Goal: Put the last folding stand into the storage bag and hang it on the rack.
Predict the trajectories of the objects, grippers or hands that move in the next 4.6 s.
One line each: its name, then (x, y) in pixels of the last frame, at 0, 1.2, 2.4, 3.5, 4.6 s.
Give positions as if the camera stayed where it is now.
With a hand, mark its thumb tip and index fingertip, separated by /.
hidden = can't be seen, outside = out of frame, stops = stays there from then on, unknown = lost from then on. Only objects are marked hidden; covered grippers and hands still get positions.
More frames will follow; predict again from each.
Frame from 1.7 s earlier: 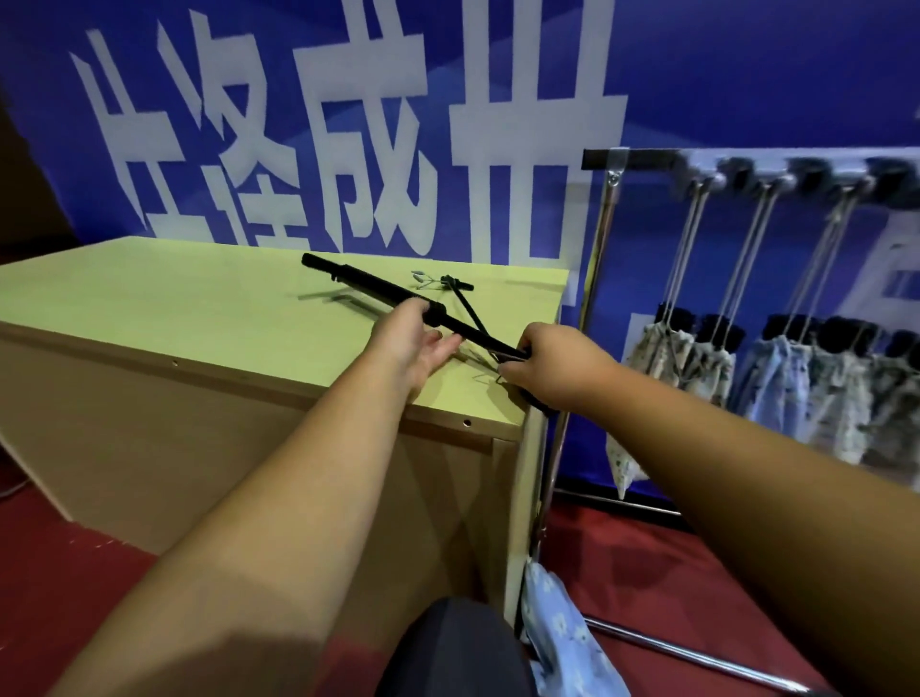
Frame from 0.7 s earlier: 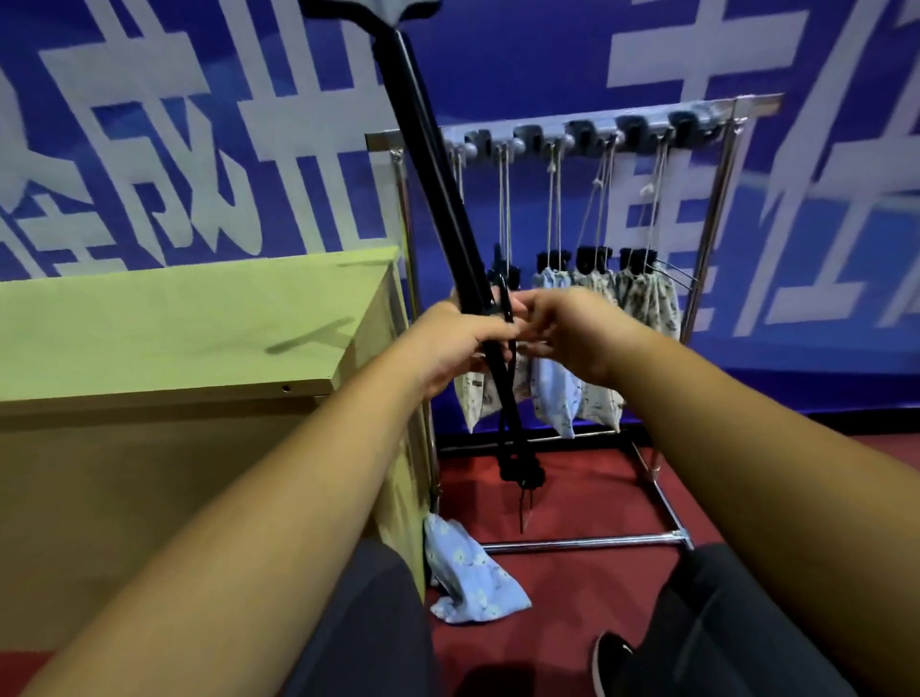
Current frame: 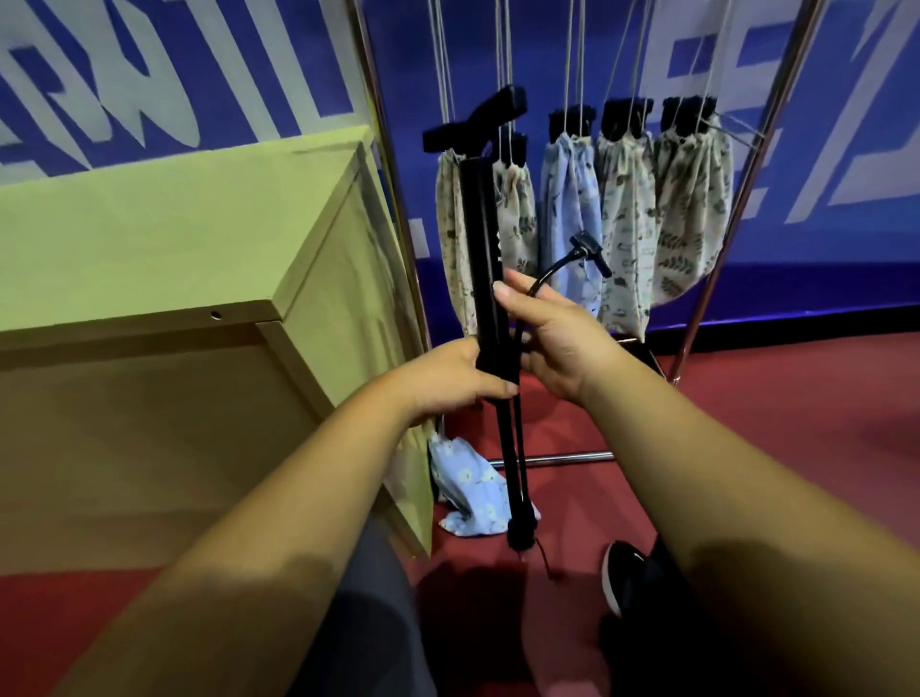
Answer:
black folding stand (T-handled, pump-like): (496, 338) (448, 425) (458, 454) (478, 447) (491, 468)
left hand: (508, 393)/(520, 363) (455, 323)/(454, 339) (482, 363)/(481, 365) (539, 394)/(507, 403) (535, 393)/(512, 413)
right hand: (494, 295)/(494, 278) (472, 348)/(469, 357) (494, 330)/(492, 343) (513, 310)/(509, 324) (510, 303)/(510, 333)

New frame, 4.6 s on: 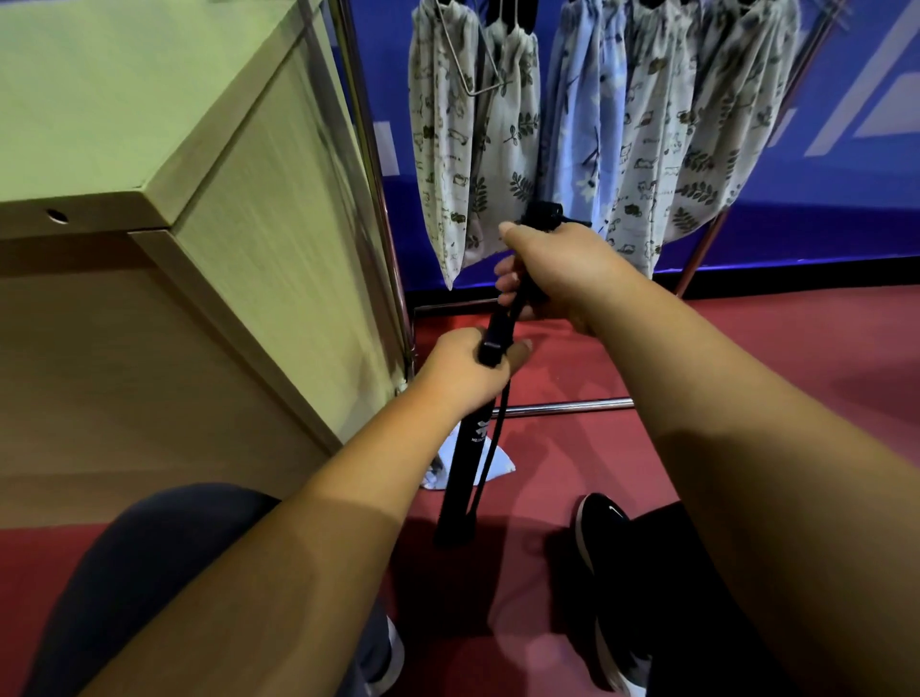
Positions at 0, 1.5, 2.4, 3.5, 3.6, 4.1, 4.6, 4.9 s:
black folding stand (T-handled, pump-like): (473, 431) (543, 415) (523, 413) (548, 429) (545, 436) (532, 453) (501, 453) (543, 474)
light blue floral drawstring bag: (482, 458) (482, 458) (482, 458) (482, 458) (482, 458) (459, 431) (471, 436) (470, 472)
left hand: (527, 343)/(498, 365) (493, 299)/(497, 286) (534, 366)/(523, 343) (454, 425)/(452, 441) (450, 431)/(443, 445) (450, 403)/(443, 400) (467, 411)/(477, 414) (456, 407)/(466, 418)
right hand: (504, 228)/(502, 267) (495, 275)/(504, 291) (539, 273)/(525, 279) (514, 407)/(524, 405) (512, 409)/(522, 406) (496, 407)/(497, 414) (483, 382)/(476, 385) (483, 407)/(488, 409)

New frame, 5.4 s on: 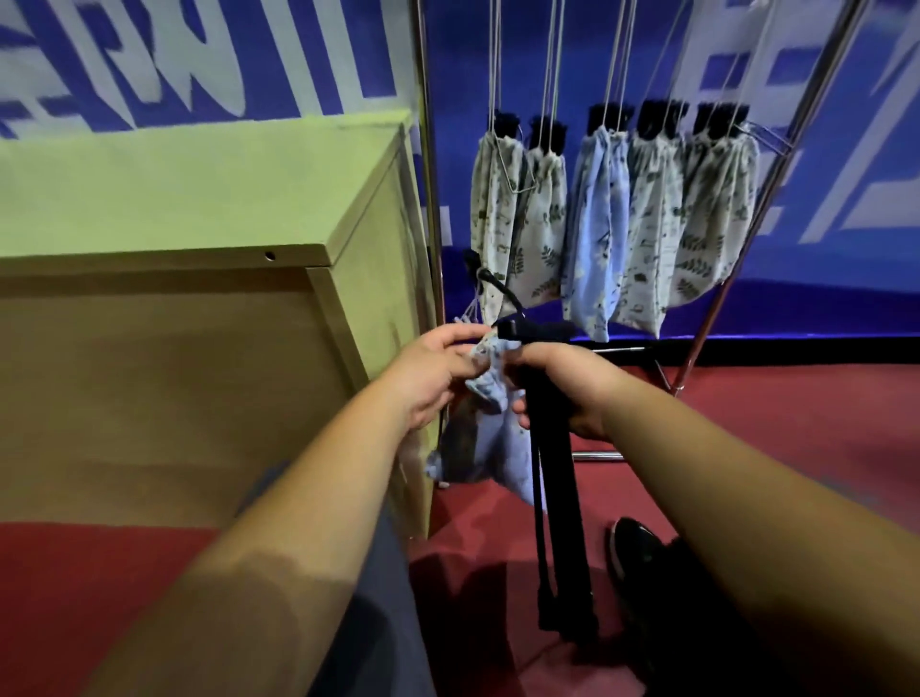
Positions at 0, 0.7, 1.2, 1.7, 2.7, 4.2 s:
black folding stand (T-handled, pump-like): (558, 467) (547, 432) (587, 416) (590, 435) (597, 454) (601, 460)
light blue floral drawstring bag: (489, 428) (493, 388) (480, 392) (485, 381) (463, 382) (507, 405)
left hand: (480, 376)/(492, 343) (467, 363)/(486, 349) (472, 333)/(477, 330) (464, 322)/(462, 331) (431, 312)/(436, 322) (538, 364)/(534, 358)
right hand: (504, 362)/(498, 370) (523, 353)/(523, 350) (547, 348)/(546, 347) (543, 378)/(542, 376) (544, 420)/(541, 417) (524, 405)/(534, 417)

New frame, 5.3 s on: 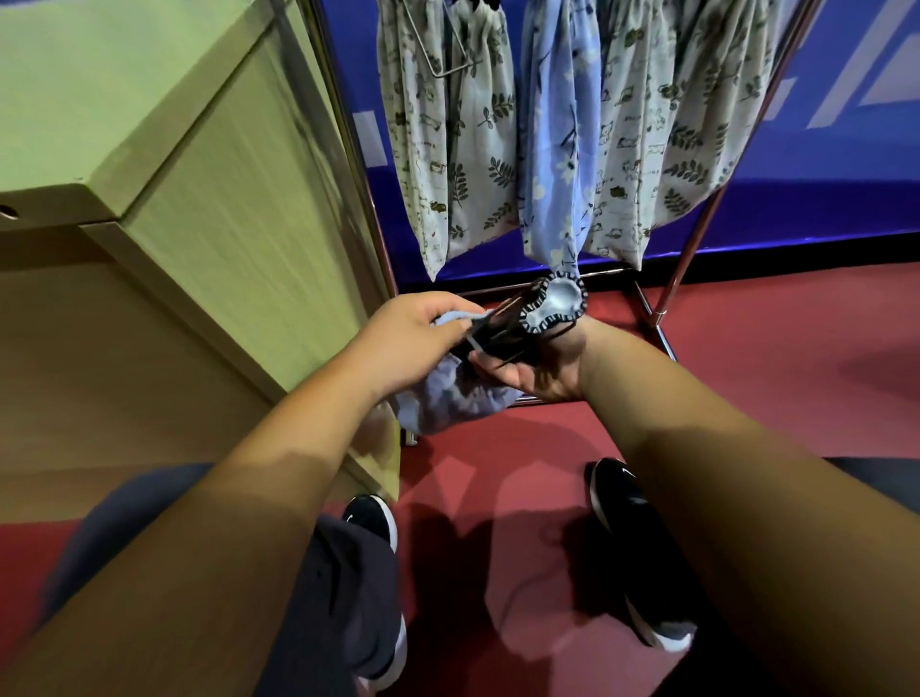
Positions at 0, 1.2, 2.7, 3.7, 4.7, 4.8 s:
black folding stand (T-handled, pump-like): (506, 333) (462, 321) (467, 336) (479, 345) (457, 345) (457, 345)
light blue floral drawstring bag: (450, 391) (453, 409) (463, 399) (457, 412) (447, 412) (449, 413)
left hand: (468, 325)/(484, 318) (468, 349)/(469, 325) (423, 344)/(428, 341) (417, 372)/(388, 385) (411, 325)/(398, 354) (415, 346)/(383, 365)
right hand: (490, 329)/(472, 328) (514, 363)/(523, 383) (520, 332)/(511, 334) (528, 315)/(504, 305) (490, 331)/(472, 301) (489, 331)/(474, 303)

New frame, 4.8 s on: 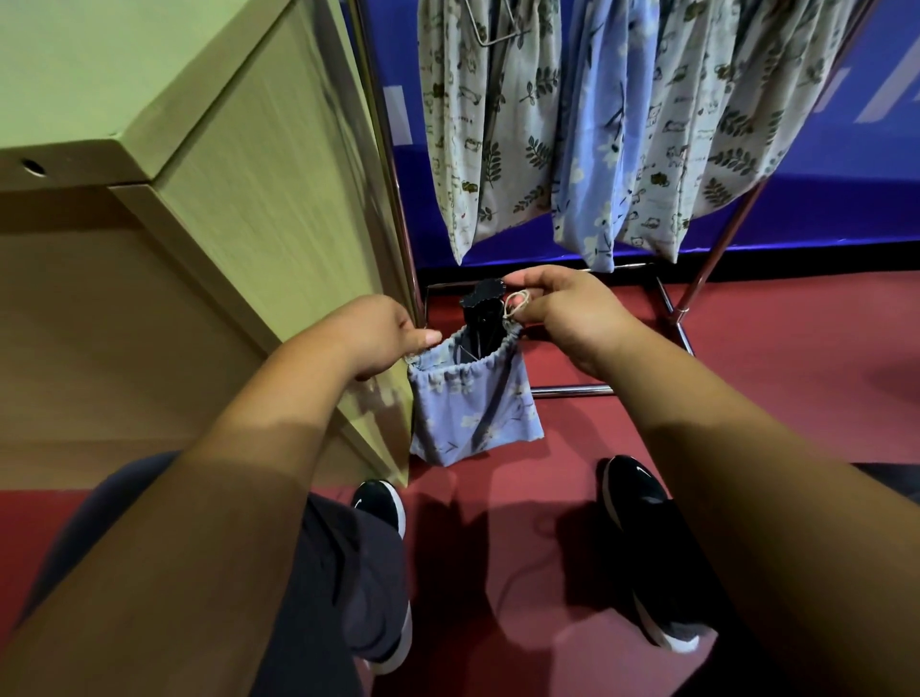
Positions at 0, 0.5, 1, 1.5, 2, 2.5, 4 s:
black folding stand (T-handled, pump-like): (484, 333) (479, 338) (505, 341) (520, 323) (531, 301) (516, 324) (512, 328)
light blue floral drawstring bag: (473, 402) (469, 414) (487, 410) (481, 387) (478, 353) (498, 404) (499, 406)
left hand: (441, 332)/(407, 350) (428, 355)/(401, 361) (446, 338)/(409, 369) (446, 299)/(421, 309) (423, 234)/(421, 255) (489, 314)/(487, 266) (502, 268)/(508, 277)
right hand: (518, 320)/(503, 290) (513, 301)/(505, 302) (533, 270)/(521, 294) (556, 251)/(544, 283) (576, 256)/(562, 253) (555, 251)/(539, 256) (577, 236)/(543, 288)

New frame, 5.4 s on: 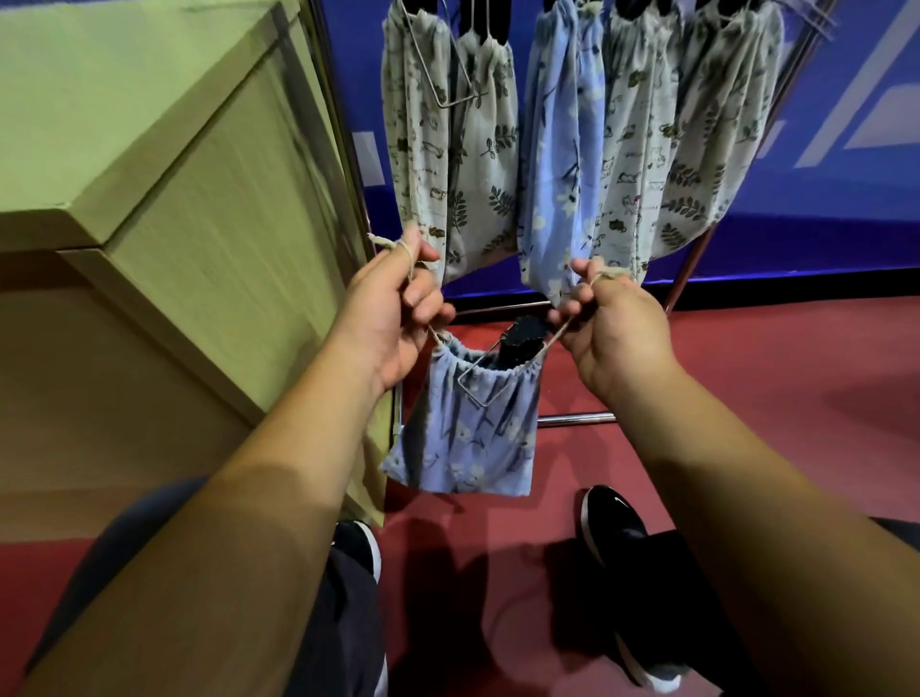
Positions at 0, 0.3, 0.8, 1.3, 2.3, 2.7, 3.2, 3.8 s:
black folding stand (T-handled, pump-like): (517, 349) (497, 361) (496, 374) (508, 367) (520, 371) (534, 404) (623, 391) outside
light blue floral drawstring bag: (471, 427) (466, 412) (461, 429) (473, 445) (521, 429) (517, 463) (635, 496) outside
left hand: (416, 231)/(432, 261) (398, 230)/(419, 275) (424, 227)/(449, 311) (473, 259)/(443, 331) (529, 344)/(540, 286) (528, 311)/(545, 316) (659, 201)/(677, 218) outside
right hand: (587, 270)/(571, 269) (610, 297)/(591, 297) (639, 242)/(581, 308) (580, 250)/(606, 316) (528, 250)/(553, 275) (541, 262)/(531, 297) (714, 216)/(730, 217) outside

